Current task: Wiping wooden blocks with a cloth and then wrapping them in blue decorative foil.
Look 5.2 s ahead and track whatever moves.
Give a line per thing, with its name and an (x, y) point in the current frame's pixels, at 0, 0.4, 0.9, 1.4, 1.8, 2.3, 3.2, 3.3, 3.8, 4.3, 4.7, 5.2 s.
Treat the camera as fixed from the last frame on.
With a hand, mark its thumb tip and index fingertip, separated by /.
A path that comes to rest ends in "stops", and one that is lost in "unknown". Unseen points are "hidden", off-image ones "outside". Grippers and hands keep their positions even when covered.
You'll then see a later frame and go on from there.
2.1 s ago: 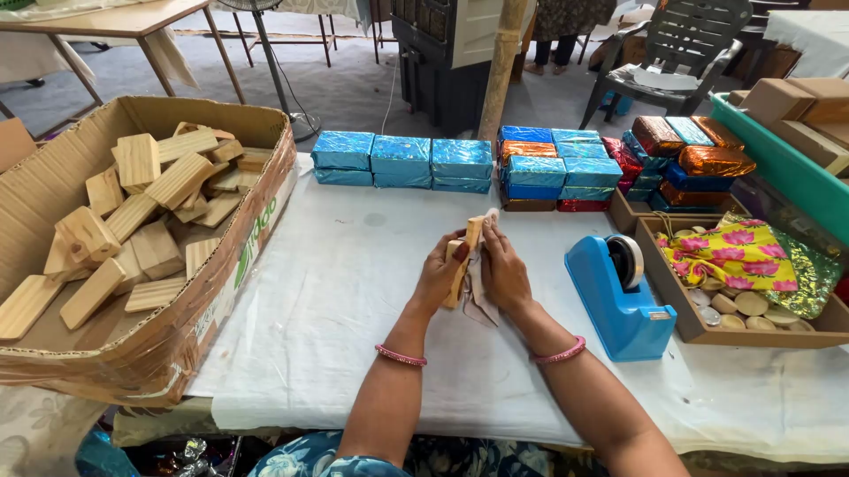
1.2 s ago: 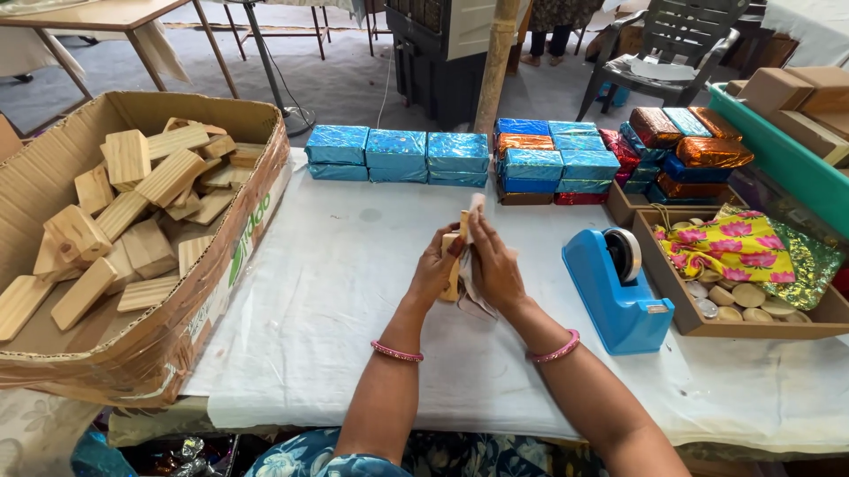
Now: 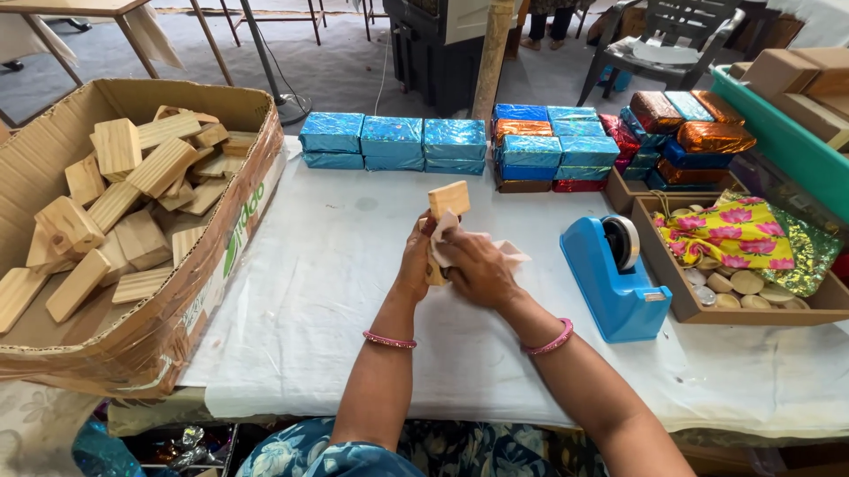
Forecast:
wooden block with swivel lid and round recesses: (442, 223) (438, 232) (398, 222) (433, 231) (411, 230) (458, 244) (397, 224) (398, 223) (405, 213) (434, 216) (405, 208) (426, 235)
pale pink wiping cloth: (471, 249) (464, 280) (456, 281) (462, 263) (444, 285) (476, 256) (452, 264) (463, 267) (466, 276) (474, 275) (457, 266) (470, 272)
left hand: (429, 217)/(442, 207) (439, 223)/(441, 203) (405, 218)/(389, 207) (435, 241)/(435, 214) (410, 230)/(406, 215) (466, 246)/(472, 247) (379, 214)/(395, 198) (386, 214)/(398, 197) (418, 216)/(410, 199) (444, 219)/(443, 215) (406, 216)/(419, 203) (439, 230)/(436, 214)
right hand: (453, 267)/(442, 245) (455, 254)/(445, 239) (449, 282)/(432, 283) (462, 235)/(457, 206) (434, 261)/(432, 237) (482, 227)/(483, 200) (444, 271)/(425, 257) (445, 270)/(422, 253) (447, 272)/(435, 265) (454, 261)/(448, 249) (441, 274)/(426, 266) (473, 241)/(462, 218)

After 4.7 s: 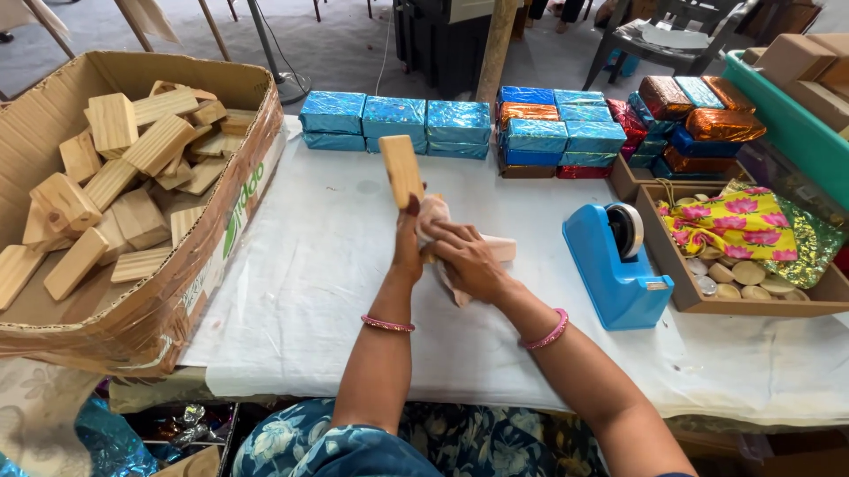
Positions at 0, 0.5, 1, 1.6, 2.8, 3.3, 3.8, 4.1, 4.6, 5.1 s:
wooden block with swivel lid and round recesses: (409, 191) (430, 218) (451, 212) (430, 215) (470, 272) (464, 262) (463, 259) (469, 262) (459, 241) (452, 231)
pale pink wiping cloth: (462, 250) (474, 257) (479, 239) (465, 254) (500, 217) (511, 220) (496, 226) (501, 213) (527, 248) (484, 241)
left hand: (410, 198)/(423, 186) (444, 213)/(441, 197) (474, 231)/(462, 224) (453, 224)/(456, 213) (483, 262)/(489, 262) (476, 253)/(484, 244) (467, 240)/(477, 228) (478, 248)/(488, 233) (458, 217)/(460, 199) (431, 205)/(439, 196)
right hand: (444, 258)/(430, 250) (478, 225)/(467, 202) (502, 208)/(496, 186) (466, 226)/(455, 229) (470, 229)/(463, 214) (471, 229)/(456, 206) (465, 226)/(461, 197) (475, 224)/(470, 195) (475, 227)/(476, 215) (473, 222)/(470, 190)

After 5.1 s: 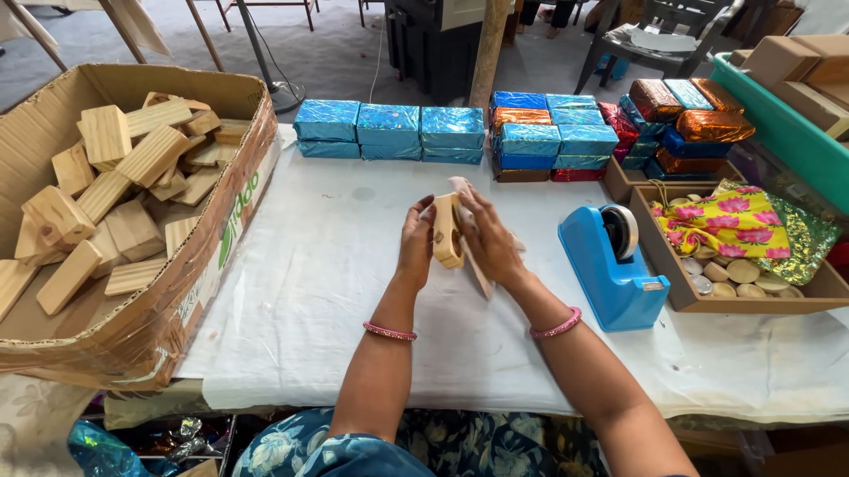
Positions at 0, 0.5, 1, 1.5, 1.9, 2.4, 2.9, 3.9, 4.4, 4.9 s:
pale pink wiping cloth: (478, 241) (479, 233) (476, 236) (481, 225) (485, 213) (486, 247) (443, 240) (492, 220) (501, 213) (471, 235)
left hand: (424, 207)/(432, 198) (436, 211)/(450, 203) (425, 207)/(439, 190) (442, 215)/(460, 218) (441, 221)/(463, 226) (441, 223)/(452, 217) (398, 204)/(431, 195) (439, 233)/(450, 205) (442, 237)/(456, 209) (434, 231)/(443, 203)
right hand: (466, 223)/(462, 191) (470, 223)/(468, 191) (446, 236)/(460, 189) (458, 233)/(449, 202) (464, 219)/(473, 177) (480, 207)/(482, 191) (425, 252)/(426, 204) (485, 205)/(506, 172) (493, 200)/(516, 166) (464, 211)/(477, 176)

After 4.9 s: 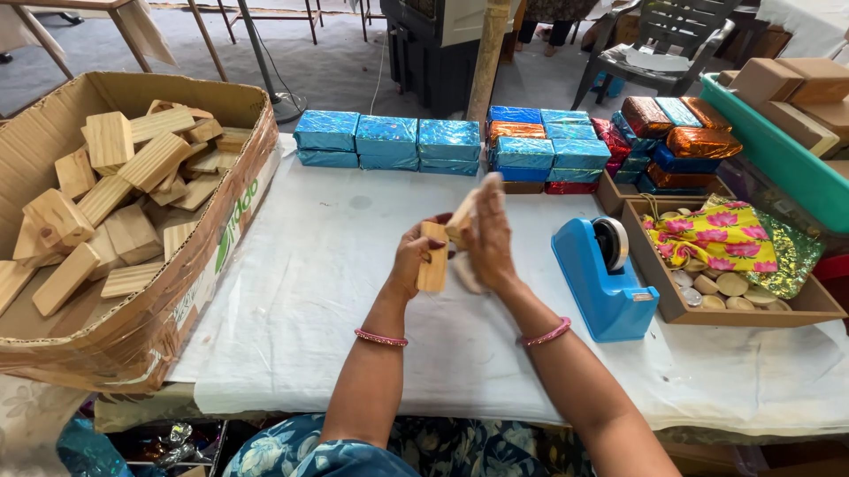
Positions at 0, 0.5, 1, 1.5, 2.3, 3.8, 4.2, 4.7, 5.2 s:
wooden block with swivel lid and round recesses: (443, 241) (445, 231) (449, 263) (465, 243) (402, 212) (446, 243) (435, 234) (444, 241) (450, 241)
pale pink wiping cloth: (474, 245) (455, 273) (479, 220) (502, 251) (469, 264) (466, 254) (467, 253) (468, 243) (478, 241)
left hand: (437, 241)/(447, 213) (437, 221)/(444, 208) (462, 249)/(457, 207) (476, 255)/(471, 211) (384, 212)/(405, 202) (431, 214)/(452, 219) (410, 211)/(434, 213) (435, 216)/(450, 225) (440, 221)/(462, 231)
right hand: (467, 222)/(480, 187) (469, 230)/(459, 223) (461, 242)/(451, 229) (513, 204)/(499, 204) (430, 265)/(424, 239) (469, 235)/(467, 201) (465, 242)/(458, 203) (463, 238)/(454, 202) (467, 235)/(459, 201)

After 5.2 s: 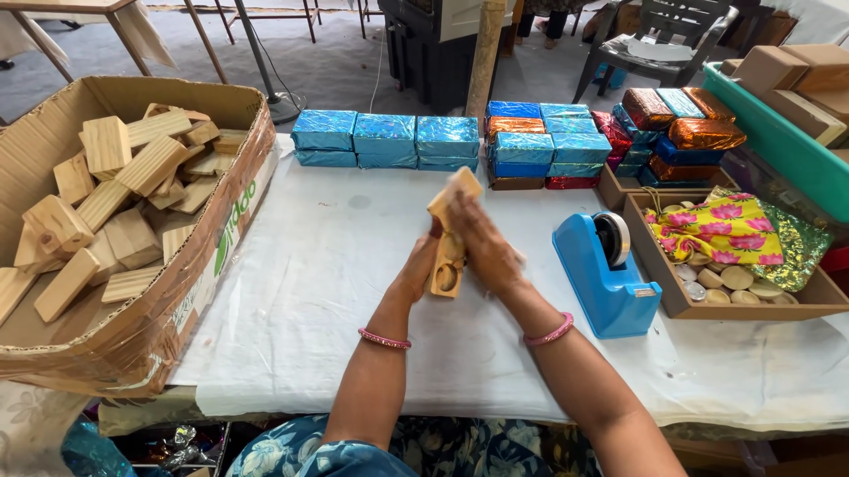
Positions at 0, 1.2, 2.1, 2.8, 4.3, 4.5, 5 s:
wooden block with swivel lid and round recesses: (450, 238) (427, 222) (410, 222) (432, 231) (425, 228) (431, 233) (414, 230)
pale pink wiping cloth: (478, 238) (462, 277) (456, 279) (450, 281) (456, 260) (457, 281) (451, 281)
left hand: (439, 218)/(462, 229) (414, 214)/(431, 213) (382, 214)/(417, 218) (410, 215)/(434, 215) (401, 214)/(429, 219) (413, 217)/(431, 217) (402, 212)/(407, 211)
right hand: (467, 233)/(458, 198) (451, 257)/(434, 243) (434, 271)/(420, 263) (442, 254)/(438, 244) (434, 266)/(419, 243) (440, 257)/(435, 243) (442, 278)/(422, 274)

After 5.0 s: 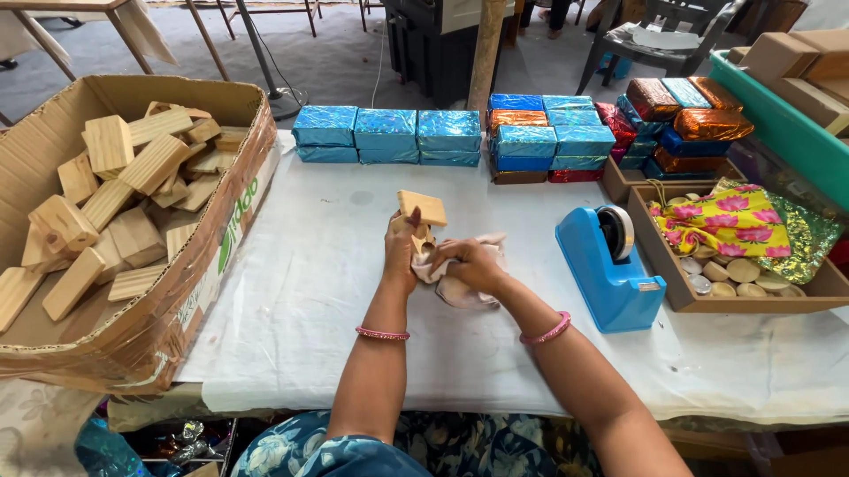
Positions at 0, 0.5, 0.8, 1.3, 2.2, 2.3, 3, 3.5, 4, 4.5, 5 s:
wooden block with swivel lid and round recesses: (421, 225) (440, 230) (396, 221) (387, 225) (404, 199) (403, 201) (435, 208) (413, 207) (448, 226) stops
pale pink wiping cloth: (459, 276) (465, 258) (463, 259) (463, 262) (457, 264) (456, 265) (452, 272) (449, 263) (463, 265) (470, 276) (466, 279)
left hand: (408, 207)/(413, 205) (443, 219)/(456, 222) (395, 212)/(401, 208) (367, 209)/(393, 204) (402, 207)/(408, 196) (397, 206)/(414, 197) (429, 210)/(440, 202) (388, 201)/(419, 204) (446, 221)/(459, 226) (442, 218)/(459, 235) (436, 215)/(455, 225)
right hand: (449, 273)/(429, 269) (458, 226)/(461, 197) (432, 262)/(434, 230) (428, 268)/(426, 237) (429, 256)/(437, 245) (425, 259)/(436, 249) (440, 239)/(439, 220) (433, 267)/(415, 255) (468, 222)/(469, 196) (459, 224)/(457, 220) (453, 221)/(455, 215)

